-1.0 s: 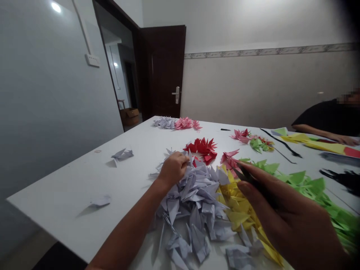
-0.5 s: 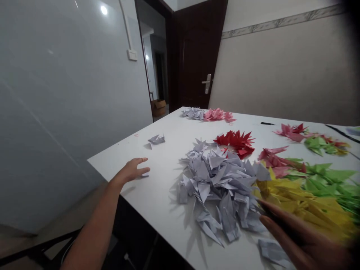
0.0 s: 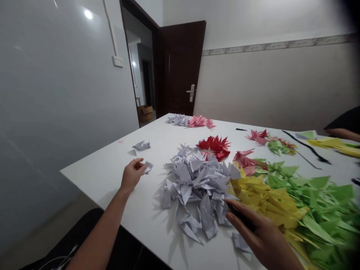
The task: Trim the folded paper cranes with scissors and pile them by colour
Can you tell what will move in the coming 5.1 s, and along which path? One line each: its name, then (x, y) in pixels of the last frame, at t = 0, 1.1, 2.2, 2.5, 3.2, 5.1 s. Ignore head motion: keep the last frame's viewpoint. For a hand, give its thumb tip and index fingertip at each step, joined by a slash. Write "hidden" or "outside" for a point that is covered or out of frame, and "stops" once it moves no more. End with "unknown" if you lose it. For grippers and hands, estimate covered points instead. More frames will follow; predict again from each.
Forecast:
small black scissors: (238, 213) (267, 165) (258, 168) (254, 166) (252, 169) (254, 174)
white paper crane: (147, 167) (254, 136) (271, 147) (271, 145) (263, 149) hidden
white paper crane: (145, 146) (145, 146) (145, 146) (145, 146) (145, 146) (155, 151)
left hand: (150, 165)/(146, 160) (233, 147)/(227, 146) (242, 156)/(243, 153) (239, 154)/(236, 150) (236, 163)/(246, 157) (155, 154)/(156, 154)
right hand: (228, 214)/(223, 201) (258, 171)/(255, 156) (260, 173)/(247, 160) (262, 175)/(250, 161) (255, 174)/(244, 161) (250, 180)/(247, 166)

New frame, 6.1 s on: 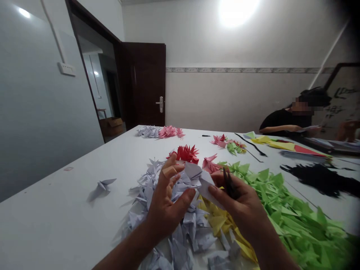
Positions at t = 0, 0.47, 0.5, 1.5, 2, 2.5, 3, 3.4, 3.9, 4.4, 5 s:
small black scissors: (228, 183) (221, 192) (223, 193) hidden hidden (219, 192) (210, 192) (209, 192) (209, 192) (219, 184) (223, 180)
white paper crane: (196, 178) (193, 185) (193, 185) (198, 185) (198, 185) (185, 173) (189, 176) (189, 176) (189, 177) (176, 170) (176, 173)
left hand: (190, 192)/(185, 172) (192, 188)/(188, 176) (191, 186)/(187, 174) (195, 188)/(191, 177) (195, 189)/(191, 178) (188, 177)/(186, 176) (190, 186)/(191, 184) (190, 184)/(192, 180) (190, 184)/(192, 181) (175, 170)/(171, 163) (172, 173)/(173, 168)
right hand: (209, 185)/(207, 180) (208, 188)/(205, 179) (211, 188)/(208, 178) (202, 191)/(201, 206) (204, 191)/(206, 211) (217, 195)/(207, 189) (208, 193)/(198, 191) (208, 192)/(198, 195) (209, 194)/(202, 202) (219, 189)/(210, 184) (224, 187)/(217, 179)

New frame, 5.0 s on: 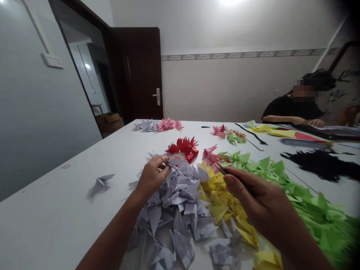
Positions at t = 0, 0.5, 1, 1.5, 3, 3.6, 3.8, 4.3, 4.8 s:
small black scissors: (224, 171) (226, 171) (224, 170) (221, 173) hidden (208, 179) (208, 180) (209, 181) (217, 177)
white paper crane: (103, 181) (103, 181) (110, 176) (125, 156) (198, 174) (181, 167) (184, 171) stops
left hand: (170, 166)/(172, 160) (150, 155)/(148, 147) (113, 179)/(111, 178) (128, 156)/(127, 155) (195, 179)/(196, 177) (186, 174)/(192, 171) (189, 179)/(196, 175) (189, 181)/(196, 176) (184, 171)/(186, 169)
right hand: (226, 178)/(217, 170) (228, 177)/(220, 170) (228, 177)/(220, 171) (220, 179)/(213, 172) (205, 182)/(208, 199) (211, 183)/(202, 186) (211, 184)/(202, 189) (212, 184)/(204, 191) (218, 179)/(209, 177)

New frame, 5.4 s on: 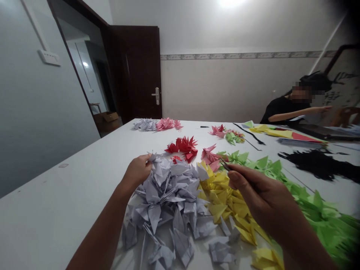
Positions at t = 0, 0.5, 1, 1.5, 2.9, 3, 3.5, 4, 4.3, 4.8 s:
small black scissors: (228, 168) (227, 169) (232, 176) outside hidden hidden hidden (254, 256) (229, 197) (209, 182)
white paper crane: hidden hidden hidden hidden (153, 155) (153, 155) (162, 140) (205, 168) (200, 170) (194, 161)
left hand: (151, 163)/(155, 164) (143, 163)/(146, 149) (155, 158)/(155, 149) (169, 194)/(173, 186) (155, 155)/(154, 152) (154, 153)/(153, 150) (163, 148)/(160, 142) (206, 187)/(201, 170) (195, 187)/(198, 176) (188, 174)/(193, 165)
right hand: (231, 174)/(222, 167) (229, 174)/(222, 168) (231, 186)/(226, 173) outside unknown

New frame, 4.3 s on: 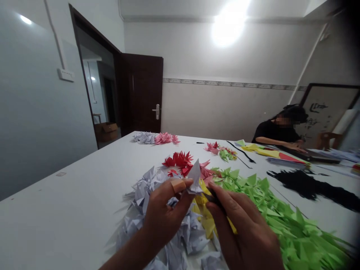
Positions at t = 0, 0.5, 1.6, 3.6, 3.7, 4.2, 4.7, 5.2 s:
small black scissors: (214, 198) (202, 190) (217, 190) hidden (224, 189) (249, 244) (204, 197) (188, 174)
white paper crane: (195, 179) (190, 173) (195, 188) (170, 183) hidden hidden hidden hidden
heap of white paper cranes: (160, 218) (160, 218) (160, 218) (160, 218) (160, 218) (162, 214) (142, 208) (140, 198)
yellow paper crane: hidden hidden hidden hidden hidden hidden (185, 203) (177, 221)
left hand: (190, 193)/(193, 183) (185, 183)/(189, 176) (183, 190)/(189, 182) (170, 185)/(171, 184) (168, 183)/(167, 177) (195, 256)/(203, 225) (159, 233)/(168, 205) (123, 260)/(136, 238)
right hand: (213, 205)/(207, 185) (204, 196)/(197, 181) (219, 198)/(210, 181) unknown

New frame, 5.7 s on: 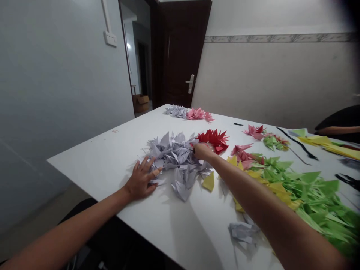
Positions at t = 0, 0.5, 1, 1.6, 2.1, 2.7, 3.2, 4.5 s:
small black scissors: (193, 147) (220, 151) (193, 150) hidden hidden hidden (234, 169) (292, 180)
heap of white paper cranes: (173, 158) (166, 155) (162, 157) (164, 157) (163, 156) (165, 160) stops
white paper crane: (240, 232) (240, 232) (240, 232) (240, 232) (240, 232) (240, 232) (245, 220) (242, 206)
red paper crane: hidden (194, 153) (190, 151) (219, 148) hidden hidden hidden hidden
white paper crane: (229, 179) (229, 179) (229, 179) (229, 179) (228, 177) (206, 166) hidden hidden
left hand: (154, 182)/(162, 169) (160, 185)/(168, 179) (180, 198)/(182, 189) (179, 195)/(182, 188) (204, 171)/(209, 171) (183, 152)/(186, 148) (247, 248)/(255, 229) (245, 208)/(244, 211)
right hand: (191, 155)/(193, 152) (217, 155)/(215, 154) (191, 154)/(192, 151) (215, 144)/(219, 145) (227, 179)/(230, 178) (207, 167)/(209, 164) (229, 174)/(229, 175) (280, 179)/(279, 186)

